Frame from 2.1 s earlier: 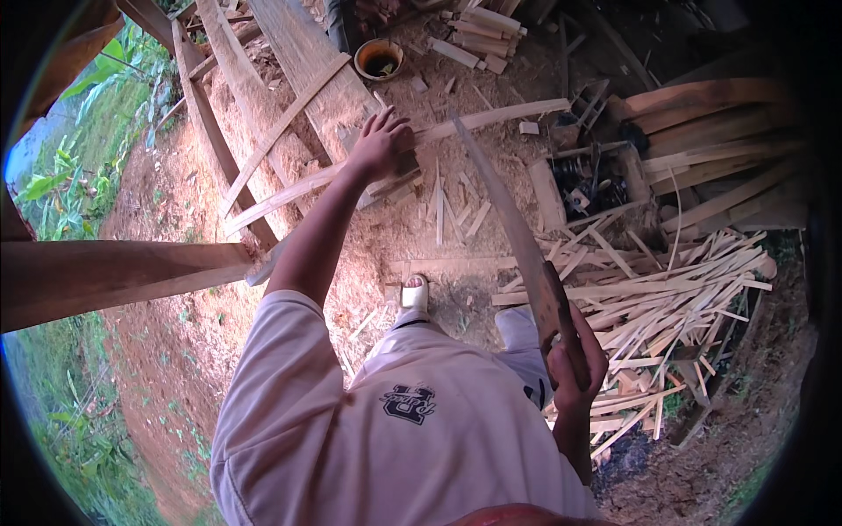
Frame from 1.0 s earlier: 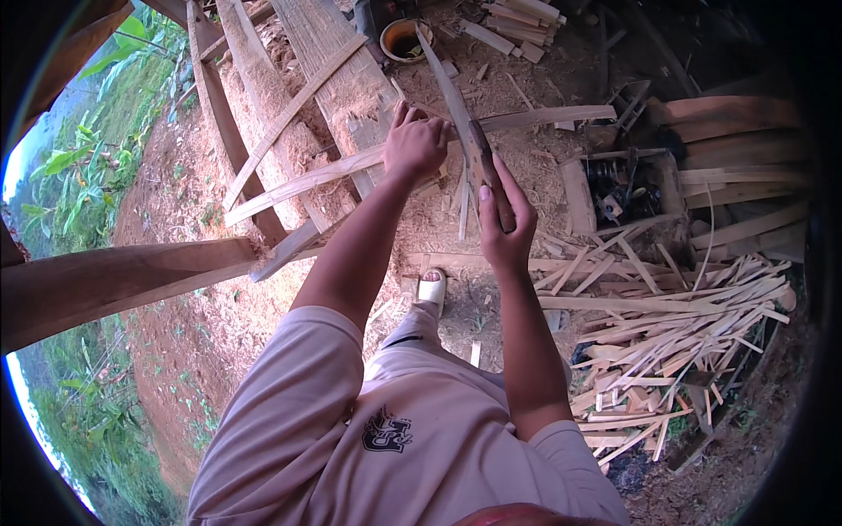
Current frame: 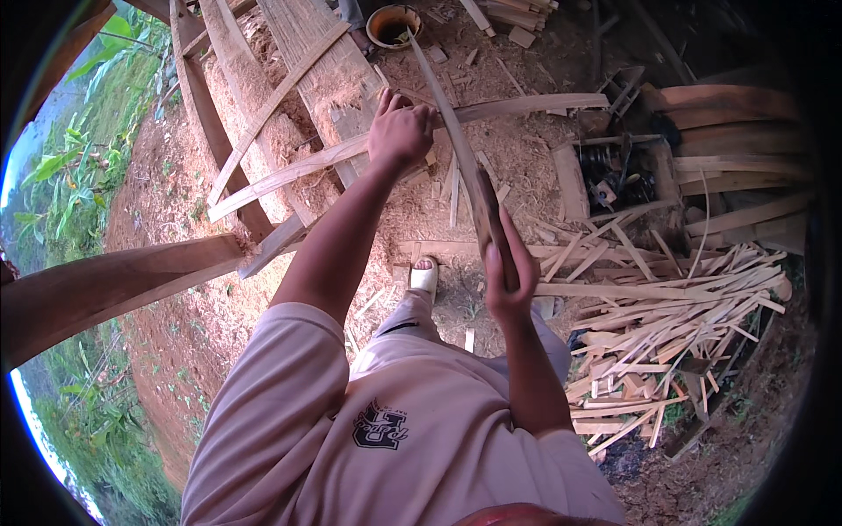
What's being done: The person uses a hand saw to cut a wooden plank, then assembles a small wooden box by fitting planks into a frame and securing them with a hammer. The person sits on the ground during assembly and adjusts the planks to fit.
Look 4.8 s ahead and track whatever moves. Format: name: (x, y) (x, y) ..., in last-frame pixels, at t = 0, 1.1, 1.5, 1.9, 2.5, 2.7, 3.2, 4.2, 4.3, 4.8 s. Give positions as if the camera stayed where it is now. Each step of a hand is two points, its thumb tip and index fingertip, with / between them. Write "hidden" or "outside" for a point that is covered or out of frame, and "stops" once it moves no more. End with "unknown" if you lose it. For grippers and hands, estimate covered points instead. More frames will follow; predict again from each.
hand saw: (474, 171) (492, 255) (501, 239) (455, 103) (498, 256) (492, 248) (502, 250) (467, 141) (463, 129) (468, 147)
right hand: (495, 251)/(504, 212) (493, 362)/(500, 362) (509, 335)/(513, 332) (470, 170)/(470, 183) (507, 359)/(514, 362) (500, 352)/(506, 357) (513, 349)/(516, 353) (484, 217)/(485, 232) (480, 195)/(480, 212) (478, 225)/(479, 239)

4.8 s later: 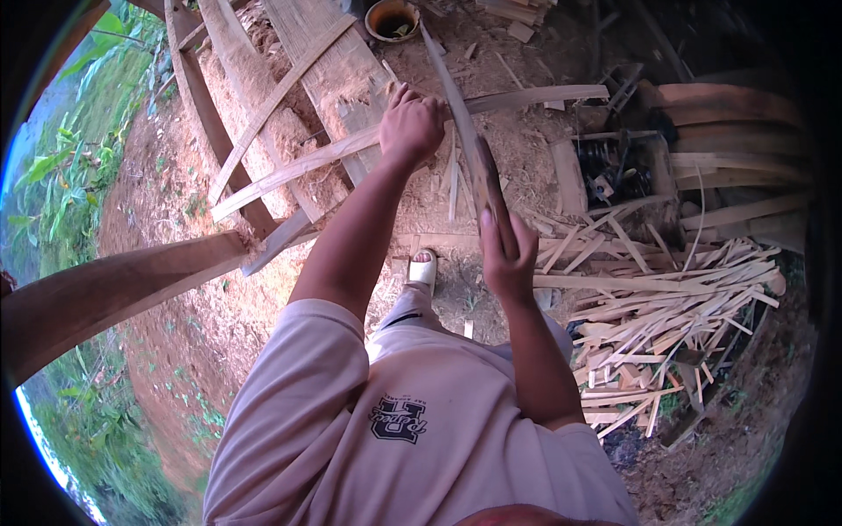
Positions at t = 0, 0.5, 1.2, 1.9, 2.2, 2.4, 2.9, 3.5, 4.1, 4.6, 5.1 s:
hand saw: (475, 145) (476, 147) (499, 235) (509, 155) (463, 83) (461, 90) (460, 105) (507, 268) (491, 134) (453, 83) (460, 100)
right hand: (485, 221)/(486, 235) (490, 221)/(491, 231) (509, 324)/(510, 325) (519, 242)/(514, 242) (479, 137)/(481, 156) (479, 137)/(482, 158) (475, 168)/(478, 184) (517, 368)/(521, 364) (507, 218)/(505, 224) (470, 135)/(471, 151) (468, 162)/(475, 181)

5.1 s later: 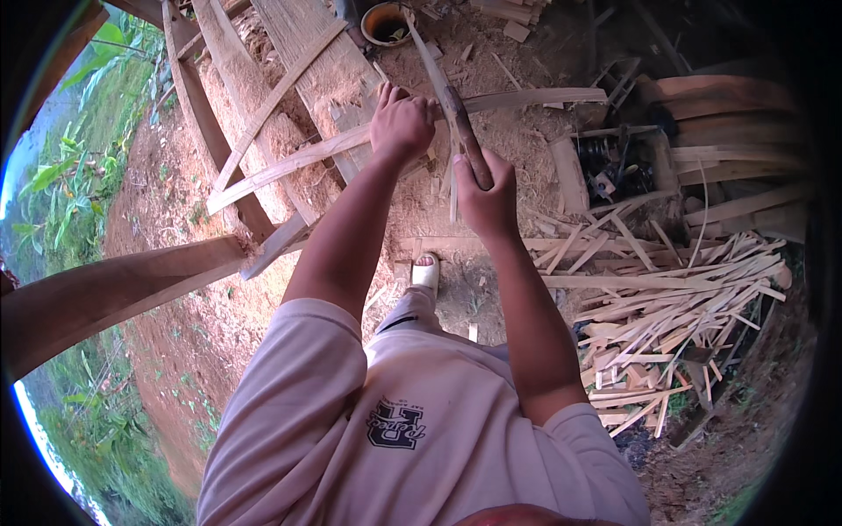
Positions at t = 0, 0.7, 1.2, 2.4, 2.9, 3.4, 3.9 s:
hand saw: (449, 99) (516, 298) (506, 214) (454, 116) (450, 108) (466, 143) (490, 204)
right hand: (460, 160)/(467, 179) (526, 406)/(528, 403) (522, 306)/(521, 312) (472, 184)/(481, 204) (468, 168)/(476, 188) (488, 213)/(495, 230) (508, 284)/(511, 291)

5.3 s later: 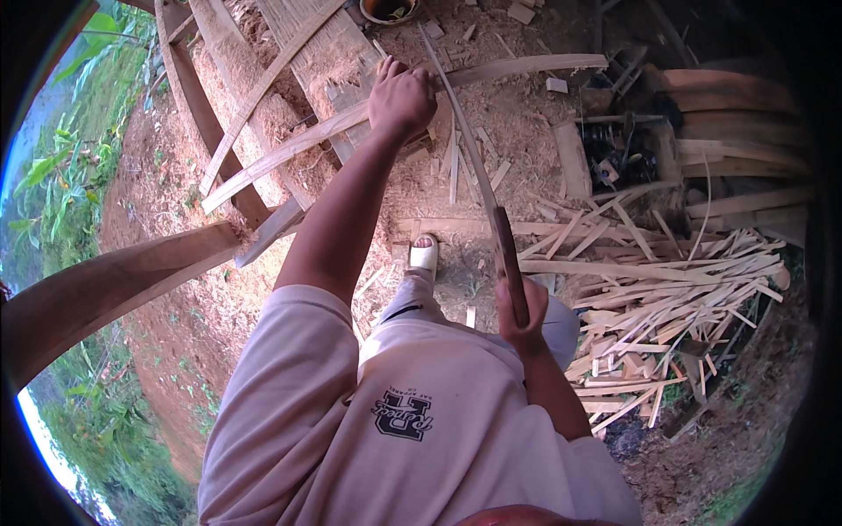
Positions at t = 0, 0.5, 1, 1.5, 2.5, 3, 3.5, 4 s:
hand saw: (489, 197) (463, 106) (507, 269) (507, 267) (658, 282) (573, 289) (582, 286) (580, 297)
thin wooden slat: (397, 99) (398, 98) (399, 98) (404, 98) (468, 158) (395, 208) (440, 249) (259, 133)
left hand: (430, 77)/(422, 85) (433, 79)/(424, 84) (431, 80)/(424, 85) (433, 84)/(429, 84) (525, 146)/(504, 149) (542, 172)/(515, 178) (607, 274)/(580, 256) (421, 8)/(386, 7)
right hand: (500, 280)/(502, 281) (476, 182)/(479, 195) (513, 353)/(515, 351) (515, 370)/(515, 376) (583, 389)/(578, 392) (552, 354)/(558, 346) (569, 350)/(562, 358) (571, 356)/(564, 355)

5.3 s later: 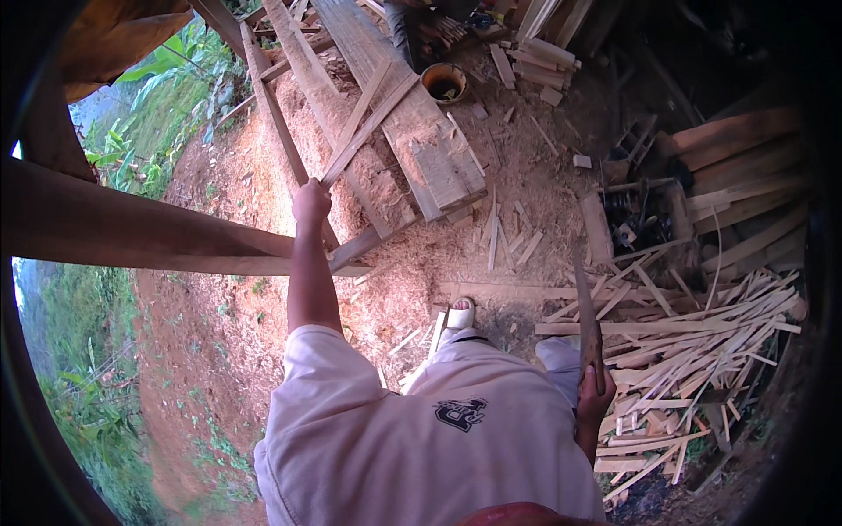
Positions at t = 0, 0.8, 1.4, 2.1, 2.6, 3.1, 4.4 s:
hand saw: (588, 322) (585, 334) (588, 349) (623, 329) (680, 330) (653, 207) (445, 148)
thin wooden slat: (370, 129) (354, 119) (329, 124) (412, 43) (517, 265) (457, 348) (573, 150)
thin wooden slat: (358, 114) (349, 105) (331, 119) (437, 38) (533, 262) (454, 346) (578, 141)
left hand: (324, 192)/(318, 188) (326, 184)/(320, 179) (329, 180)/(314, 176) (389, 132)/(385, 125) (495, 299)/(476, 303) (440, 387)/(428, 388) (564, 185)/(554, 195)
right hand: (591, 368)/(587, 374) (578, 373)/(575, 378) (565, 368)/(564, 379) (595, 353)/(586, 361) (651, 363)/(655, 372) (690, 218)/(675, 230) (589, 148)/(593, 163)

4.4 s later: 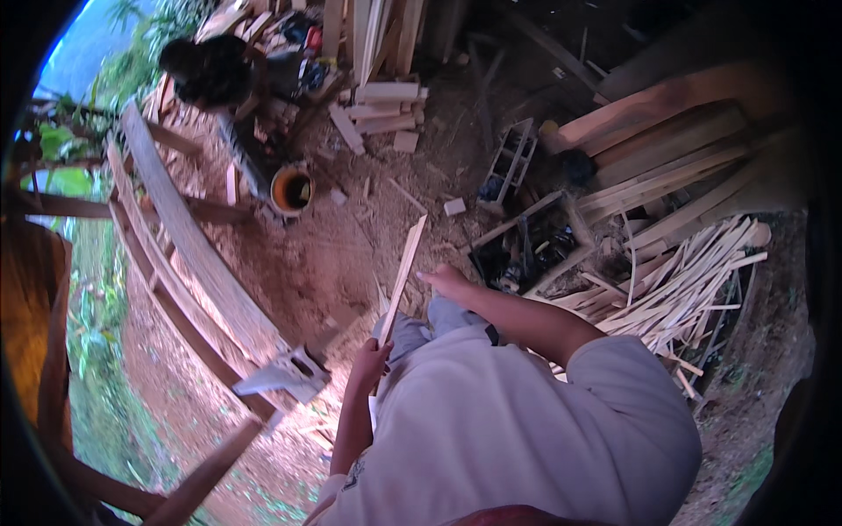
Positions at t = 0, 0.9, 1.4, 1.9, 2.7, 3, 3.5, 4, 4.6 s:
thin wooden slat: (400, 289) (460, 95) (534, 19) (579, 2) outside outside outside outside outside
thin wooden slat: (397, 288) (459, 93) (533, 17) (579, 1) outside outside outside outside outside
left hand: (391, 343)/(386, 353) (397, 112)/(401, 125) (471, 14)/(472, 30) outside/(532, 4) outside outside outside outside outside
right hand: (416, 278)/(428, 284) (494, 89)/(488, 93) (551, 14)/(545, 19) outside/(596, 4) outside outside outside outside outside

